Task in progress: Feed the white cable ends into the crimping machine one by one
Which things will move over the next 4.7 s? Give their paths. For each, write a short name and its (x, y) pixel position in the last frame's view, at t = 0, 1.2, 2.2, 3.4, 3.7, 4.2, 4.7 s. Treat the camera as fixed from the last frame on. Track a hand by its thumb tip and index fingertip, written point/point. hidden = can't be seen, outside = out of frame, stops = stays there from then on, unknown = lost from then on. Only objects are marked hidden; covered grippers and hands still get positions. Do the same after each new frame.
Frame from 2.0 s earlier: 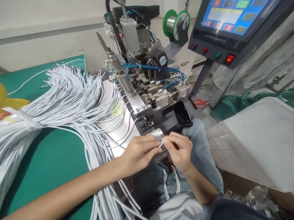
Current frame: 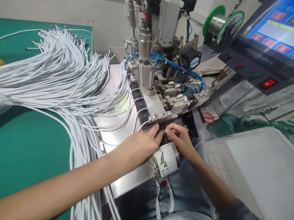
white cable: (163, 131) (158, 133) (145, 123) stops
white cable: hidden hidden (174, 161) (172, 150) (174, 147) (169, 141) (163, 132)
left hand: (149, 141)/(159, 135) (139, 145)/(142, 150) (173, 161)/(168, 161) (170, 155)/(173, 158) (164, 154)/(171, 149) (166, 147)/(164, 150) (153, 138)/(158, 137)
right hand: (166, 130)/(167, 135) (175, 127)/(179, 136) (170, 182)/(170, 184) (176, 147)/(175, 159) (177, 148)/(182, 165) (175, 138)/(172, 147) (166, 130)/(167, 136)

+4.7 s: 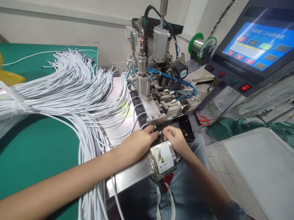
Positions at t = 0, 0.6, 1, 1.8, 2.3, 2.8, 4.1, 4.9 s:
white cable: (160, 133) (161, 132) (157, 134) (144, 126) stops
white cable: hidden hidden hidden (174, 163) (175, 156) (175, 155) (159, 133) (160, 133)
left hand: (151, 138)/(156, 138) (148, 138)/(157, 134) (145, 141)/(147, 144) (169, 163)/(170, 156) (171, 159)/(179, 158) (171, 161)/(179, 162) (151, 137)/(152, 141) (148, 138)/(157, 134)
right hand: (162, 130)/(164, 137) (162, 129)/(162, 133) (160, 130)/(164, 135) (156, 187)/(150, 194) (186, 158)/(180, 154) (179, 156)/(176, 156) (168, 133)/(165, 134) (162, 131)/(163, 136)

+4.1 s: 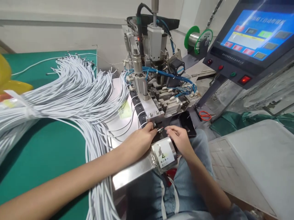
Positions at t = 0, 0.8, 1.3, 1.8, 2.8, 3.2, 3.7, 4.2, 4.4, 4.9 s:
white cable: (160, 130) (161, 130) (161, 131) (150, 124) (145, 123) stops
white cable: hidden hidden hidden hidden (137, 187) (180, 164) (176, 152) (175, 152) (174, 153) (171, 149)
left hand: (151, 134)/(153, 137) (149, 135)/(157, 131) (149, 136)/(158, 130) (139, 133)/(142, 134) (165, 148)/(161, 148) (176, 168)/(180, 154) (171, 156)/(176, 158) (168, 154)/(174, 156) (170, 156)/(173, 158) (167, 151)/(165, 155)
right hand: (168, 129)/(165, 131) (162, 128)/(164, 132) (161, 127)/(165, 133) (165, 161)/(162, 162) (140, 193)/(132, 186) (174, 165)/(173, 163) (179, 152)/(172, 151) (177, 151)/(173, 156) (175, 152)/(169, 153) (174, 151)/(175, 160)

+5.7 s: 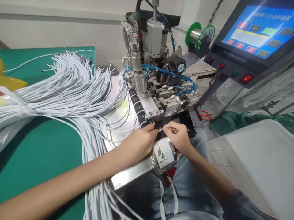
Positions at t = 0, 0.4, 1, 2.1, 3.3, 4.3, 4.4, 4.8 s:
white cable: (160, 130) (160, 130) (160, 130) (160, 130) (160, 130) (151, 123) (152, 123) (145, 121)
white cable: hidden hidden hidden hidden hidden (120, 205) (123, 205) (171, 164)
left hand: (156, 136)/(155, 138) (155, 135)/(159, 135) (153, 136)/(159, 135) (152, 136)/(158, 135) (148, 137)/(158, 133) (140, 131)/(139, 136) (139, 130)/(139, 136) (175, 163)/(173, 158)
right hand: (165, 128)/(164, 134) (162, 128)/(162, 132) (162, 129)/(163, 132) (161, 125)/(162, 131) (160, 128)/(162, 131) (121, 209)/(117, 217) (124, 208)/(119, 218) (168, 164)/(166, 171)

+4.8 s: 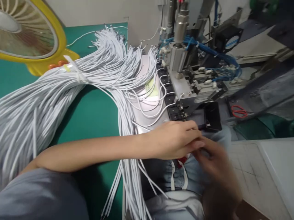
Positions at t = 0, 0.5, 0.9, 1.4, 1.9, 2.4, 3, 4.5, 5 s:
white cable: (195, 145) (199, 136) (198, 137) (196, 137) (194, 134) (192, 132) (193, 134) (184, 113) (183, 114)
left hand: (203, 145)/(198, 141) (194, 136)/(201, 142) (201, 138)/(203, 142) (192, 138)/(198, 142) (189, 133)/(191, 134) (191, 136)/(193, 138) (193, 137)/(196, 139) (173, 117)/(180, 115) (174, 117)/(182, 115)
right hand: (190, 146)/(187, 151) (212, 137)/(204, 137) (206, 137)/(200, 138) (205, 138)/(197, 139) (201, 137)/(200, 147) (200, 136)/(195, 138) (201, 137)/(198, 141) (188, 110)/(186, 113) (186, 110)/(187, 114)

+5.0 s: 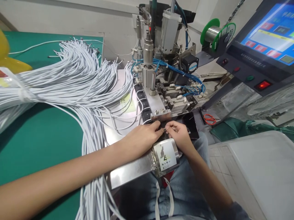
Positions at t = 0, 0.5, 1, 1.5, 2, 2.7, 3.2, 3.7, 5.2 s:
white cable: (164, 129) (164, 129) (164, 129) (159, 131) (149, 120) (148, 119) (148, 119) (148, 119) hidden
white cable: hidden hidden hidden hidden (111, 194) (173, 162) (178, 152) (175, 154) (164, 128)
left hand: (154, 135)/(162, 132) (153, 136)/(162, 131) (154, 136)/(161, 132) (141, 138)/(143, 143) (139, 130)/(142, 129) (182, 173)/(181, 162) (172, 159)/(174, 163) (170, 158)/(171, 162) (152, 134)/(162, 131)
right hand: (165, 127)/(166, 130) (166, 127)/(167, 130) (165, 126)/(166, 129) (175, 123)/(179, 132) (115, 204)/(116, 213) (177, 165)/(178, 165) (178, 153)/(175, 151) (178, 155)/(175, 164) (167, 127)/(166, 130)

